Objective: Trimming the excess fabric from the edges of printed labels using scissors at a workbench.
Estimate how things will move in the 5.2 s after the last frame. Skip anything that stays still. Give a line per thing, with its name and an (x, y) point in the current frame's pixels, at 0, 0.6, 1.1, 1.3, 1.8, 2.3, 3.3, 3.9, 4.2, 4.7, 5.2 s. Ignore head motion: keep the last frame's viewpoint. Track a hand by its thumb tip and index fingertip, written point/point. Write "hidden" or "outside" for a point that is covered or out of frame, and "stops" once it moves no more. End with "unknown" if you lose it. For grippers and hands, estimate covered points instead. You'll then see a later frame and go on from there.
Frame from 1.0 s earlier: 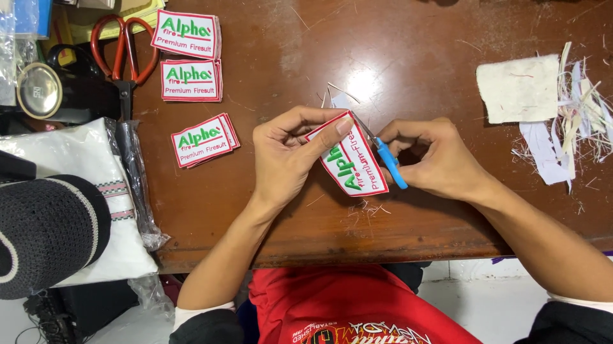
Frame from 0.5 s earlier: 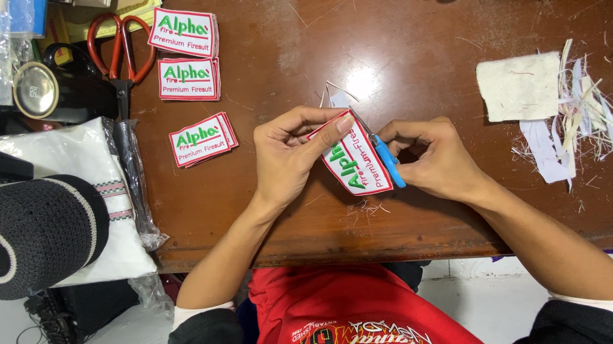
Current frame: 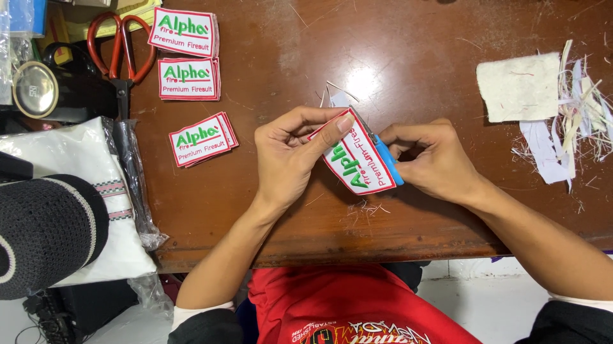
red-bordered Alpha label: (353, 154) (352, 148) (364, 131) (359, 125) (353, 135) (355, 143) (346, 80) (348, 88) (353, 97) (353, 99) (354, 104)
blue-handled scissors: (380, 147) (433, 96) (418, 112) (424, 99) (462, 70) (427, 101) (447, 101) (382, 157) stops
left hand: (350, 123)/(344, 109) (348, 124)/(343, 108) (362, 140)/(355, 107) (350, 127)/(342, 109) (346, 133)/(345, 107) (351, 134)/(358, 110) (317, 112)/(316, 89) (336, 124)/(330, 96) (333, 124)/(331, 109) (335, 121)/(334, 106) (333, 122)/(330, 110)
right hand: (367, 168)/(369, 155) (390, 122)/(404, 123) (384, 138)/(399, 120) (386, 128)/(402, 118) (414, 97)/(434, 88) (390, 130)/(412, 112) (411, 143)/(431, 116) (371, 196)/(373, 181) stops

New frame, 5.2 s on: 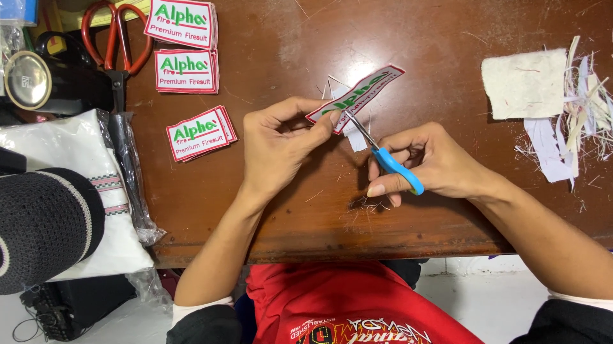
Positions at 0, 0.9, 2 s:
red-bordered Alpha label: (355, 99) (354, 96) (354, 87)

